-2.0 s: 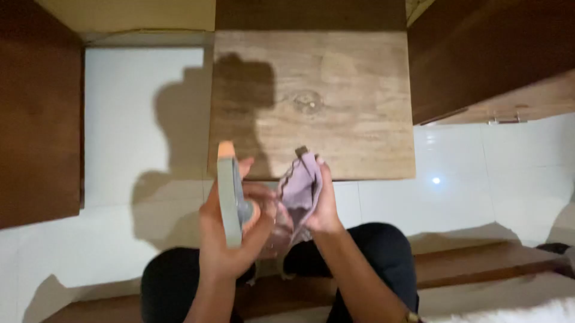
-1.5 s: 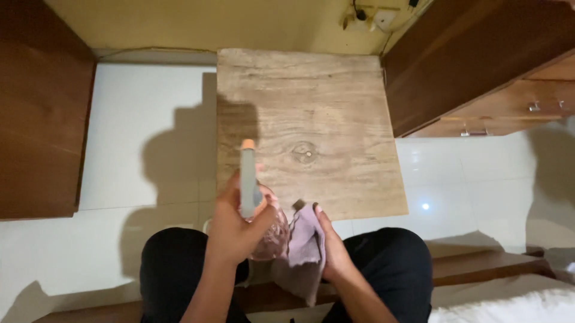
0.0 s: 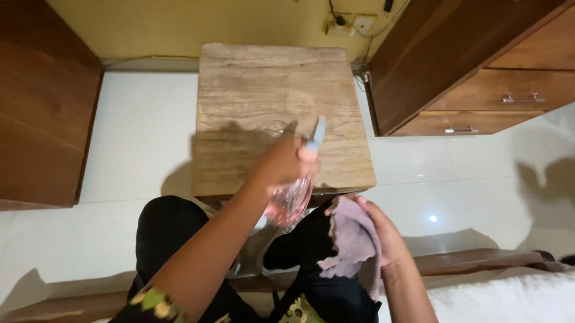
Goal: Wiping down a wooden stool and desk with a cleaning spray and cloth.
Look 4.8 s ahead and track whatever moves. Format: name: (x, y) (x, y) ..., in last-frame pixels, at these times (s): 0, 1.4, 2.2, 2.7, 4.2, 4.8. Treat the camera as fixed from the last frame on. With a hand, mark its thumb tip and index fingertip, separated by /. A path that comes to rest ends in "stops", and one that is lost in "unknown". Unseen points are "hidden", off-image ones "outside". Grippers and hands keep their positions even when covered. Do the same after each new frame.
pink spray bottle with grey trigger head: (296, 184) (163, 192) (180, 185) (187, 181) (161, 206) (148, 210)
lilac cleaning cloth: (353, 240) (273, 75) (288, 72) (265, 120) (322, 162) (239, 129)
left hand: (315, 169)/(309, 165) (177, 185)/(166, 156) (193, 183)/(183, 146) (204, 182)/(192, 148) (178, 200)/(159, 170) (164, 204)/(142, 173)
right hand: (361, 202)/(337, 199) (256, 73)/(261, 55) (269, 67)/(275, 48) (249, 126)/(256, 102) (308, 162)/(315, 138) (221, 135)/(219, 114)

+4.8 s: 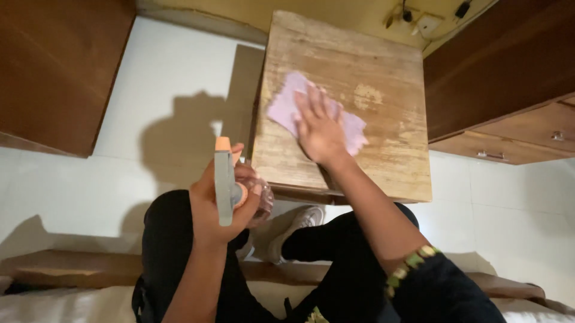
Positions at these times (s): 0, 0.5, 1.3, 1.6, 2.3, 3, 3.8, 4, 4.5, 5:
pink spray bottle with grey trigger head: (243, 195) (253, 200) (271, 203) (269, 215) (263, 248) (251, 288) (287, 244) (356, 187) (484, 141) outside
lilac cleaning cloth: (314, 115) (292, 151) (329, 156) (341, 177) (404, 184) (357, 230) (353, 155) (353, 154) (491, 181) outside
square wooden stool: (343, 108) (343, 108) (343, 108) (343, 108) (343, 108) (345, 163) (348, 89) (335, 105) (427, 85) hidden
left hand: (258, 191)/(243, 153) (269, 197)/(266, 177) (284, 205)/(284, 182) unknown
right hand: (295, 118)/(295, 95) (267, 161)/(259, 135) (312, 167)/(319, 139) (306, 200)/(307, 167) (387, 182)/(395, 161) (337, 236)/(341, 216) (313, 174)/(329, 140) (341, 185)/(330, 151) (479, 188)/(463, 153) outside

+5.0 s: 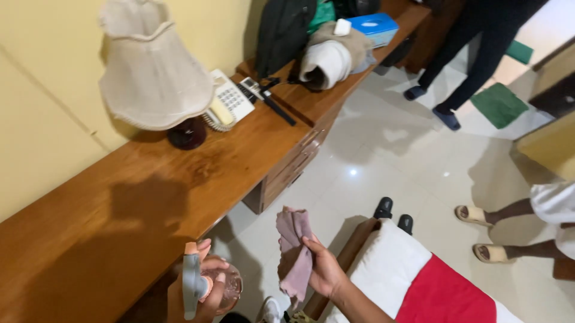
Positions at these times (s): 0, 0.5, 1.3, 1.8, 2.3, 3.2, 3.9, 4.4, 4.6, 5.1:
pink spray bottle with grey trigger head: (211, 284) (261, 221) (225, 206) (236, 228) (255, 234) outside outside outside outside outside
lilac cleaning cloth: (294, 251) (328, 235) (313, 179) (318, 178) (323, 181) (216, 299) (198, 281) (201, 285) (219, 302) outside
square wooden stool: hidden hidden (161, 299) (161, 299) (161, 299) (161, 299) (155, 275) (157, 273) (171, 287) (192, 297)
left hand: (219, 283)/(219, 264) (269, 222)/(266, 184) (235, 199)/(224, 174) (247, 217)/(232, 200) (264, 224)/(251, 207) outside outside outside outside outside
right hand: (304, 241)/(295, 225) (334, 233)/(330, 222) (318, 174)/(311, 167) (332, 175)/(326, 173) (337, 174)/(324, 173) (219, 282)/(216, 290) (209, 281)/(203, 276) (215, 284)/(206, 274) (231, 302)/(221, 295) outside

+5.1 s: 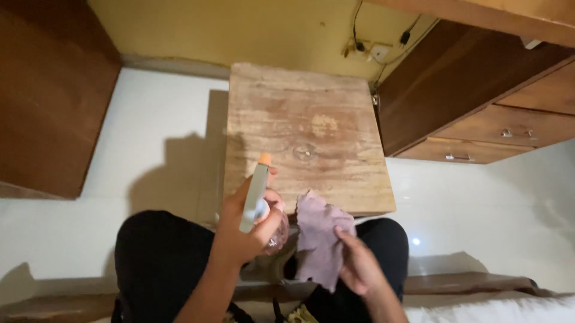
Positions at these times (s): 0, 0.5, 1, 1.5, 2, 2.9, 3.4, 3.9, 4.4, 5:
pink spray bottle with grey trigger head: (265, 215) (253, 224) (249, 221) (259, 225) (261, 229) (276, 241) (268, 235) (251, 197) (216, 162) (208, 155)
lilac cleaning cloth: (322, 238) (315, 181) (275, 137) (287, 151) (286, 159) (286, 159) (293, 157) (277, 144) (256, 111) (290, 107)
left hand: (278, 214)/(281, 204) (269, 212)/(264, 183) (263, 213)/(258, 183) (271, 215)/(263, 182) (274, 214)/(265, 183) (290, 231)/(286, 197) (282, 223)/(280, 211) (267, 187)/(266, 160) (228, 156)/(234, 138) (221, 151)/(222, 137)
right hand: (341, 229)/(324, 227) (286, 205)/(287, 176) (248, 150)/(240, 128) (264, 162)/(263, 127) (309, 95)/(322, 63) (317, 178)/(332, 150) (290, 174)/(285, 148) (265, 167)/(261, 139) (246, 134)/(238, 115) (281, 120)/(286, 98)

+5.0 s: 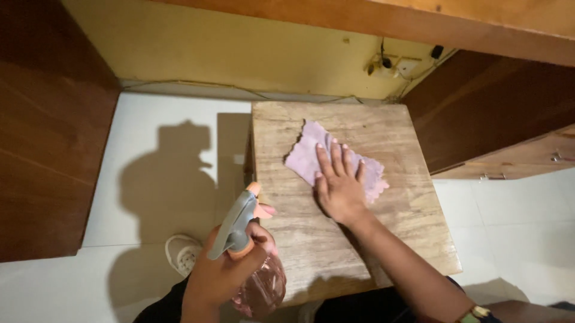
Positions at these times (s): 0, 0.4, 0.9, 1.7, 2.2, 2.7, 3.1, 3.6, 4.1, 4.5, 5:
pink spray bottle with grey trigger head: (249, 258) (235, 249) (273, 248) (289, 266) outside outside outside outside outside outside outside
lilac cleaning cloth: (335, 164) (346, 118) (358, 162) (348, 190) (409, 247) (350, 220) (323, 288) (338, 264) (288, 193) (322, 254) (293, 163)
left hand: (266, 251)/(265, 228) (250, 237)/(256, 218) (290, 246)/(295, 208) (302, 268)/(308, 222) outside/(258, 297) outside/(239, 304) outside/(225, 303) outside/(231, 302) outside/(246, 302) outside/(238, 292) outside/(235, 286)
right hand: (318, 172)/(321, 143) (327, 122)/(330, 100) (340, 170)/(344, 143) (335, 202)/(330, 173) (383, 241)/(383, 210) (331, 224)/(325, 194) (304, 290)/(294, 253) (320, 264)/(314, 228) (270, 203)/(260, 175) (305, 255)/(306, 218) (280, 168)/(283, 140)

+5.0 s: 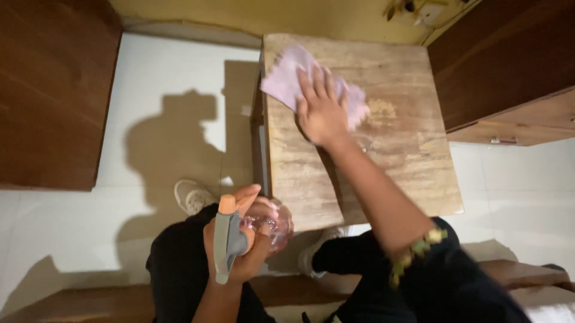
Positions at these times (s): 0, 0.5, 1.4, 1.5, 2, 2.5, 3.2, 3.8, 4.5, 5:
pink spray bottle with grey trigger head: (250, 236) (252, 228) (270, 220) (268, 227) (274, 238) (276, 259) (256, 259) (257, 260) (257, 255) (257, 254)
lilac cleaning cloth: (314, 88) (294, 81) (393, 47) (416, 58) (365, 134) (388, 193) (363, 203) (367, 167) (336, 122) (294, 73)
left hand: (265, 233)/(255, 188) (266, 228)/(254, 185) (277, 222)/(259, 181) (278, 225)/(272, 183) (286, 229)/(281, 193) (294, 253)/(288, 216) (274, 251)/(266, 215) (269, 256)/(266, 220) (270, 252)/(272, 218) (272, 246)/(272, 217)
right hand: (298, 96)/(302, 69) (270, 93)/(267, 66) (376, 50)/(377, 28) (399, 57)/(404, 34) (349, 143)/(352, 112) (373, 204)/(374, 174) (347, 219)/(340, 186) (352, 180)/(347, 149) (315, 129)/(325, 100) (275, 79)/(277, 51)

